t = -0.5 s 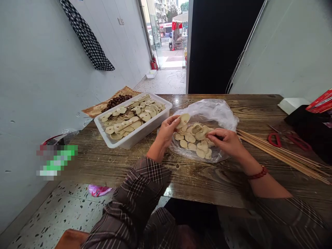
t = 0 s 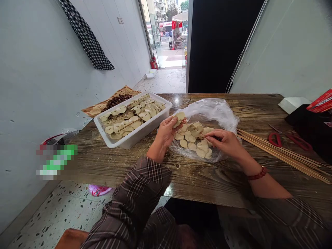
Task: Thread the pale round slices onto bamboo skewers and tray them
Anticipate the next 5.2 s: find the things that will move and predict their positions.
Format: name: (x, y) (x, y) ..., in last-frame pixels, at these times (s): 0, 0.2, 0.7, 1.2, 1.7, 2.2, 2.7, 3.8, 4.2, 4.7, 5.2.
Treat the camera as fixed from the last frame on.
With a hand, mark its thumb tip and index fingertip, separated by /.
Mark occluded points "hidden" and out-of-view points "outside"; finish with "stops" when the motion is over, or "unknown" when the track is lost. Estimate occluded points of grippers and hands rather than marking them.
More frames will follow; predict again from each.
bamboo skewer with pale slices: (196, 129) (196, 129) (196, 130) (194, 129) (196, 130) (206, 122) (210, 117) (210, 118) (209, 119) (208, 120) (204, 124)
pale round slice: (180, 118) (181, 119) (189, 122) (184, 122) (188, 123) (200, 113) (206, 110) (205, 110) (204, 111) (203, 112) (199, 117)
small pale round slice: hidden hidden hidden hidden hidden hidden hidden (185, 124) (186, 127) (185, 127) (177, 119)
left hand: (180, 117)/(183, 117) (182, 118)/(184, 117) (189, 122)/(190, 123) (190, 123)/(191, 122) (195, 125)/(194, 125) (188, 121)/(188, 121) (193, 133)/(194, 130) (185, 121)/(183, 122) (192, 130)/(192, 129) (187, 126)/(189, 130) (177, 116)/(175, 117)
right hand: (207, 138)/(204, 139) (207, 137)/(203, 139) (205, 137)/(202, 139) (204, 138)/(201, 140) (205, 137)/(201, 139) (215, 130)/(210, 130) (219, 126)/(215, 126) (219, 126)/(214, 127) (218, 127)/(213, 128) (218, 127)/(213, 128) (215, 132)/(212, 132)

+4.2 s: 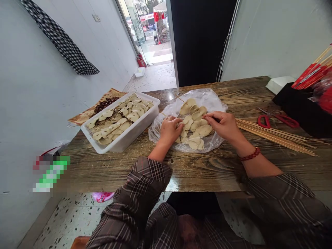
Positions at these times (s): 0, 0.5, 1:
bamboo skewer with pale slices: (196, 111) (196, 112) (193, 117)
pale round slice: (190, 104) (190, 105) (187, 111)
small pale round slice: (177, 122) (176, 123) (166, 115)
left hand: (183, 124)/(183, 123) (177, 122)/(180, 125) (164, 113)/(164, 114)

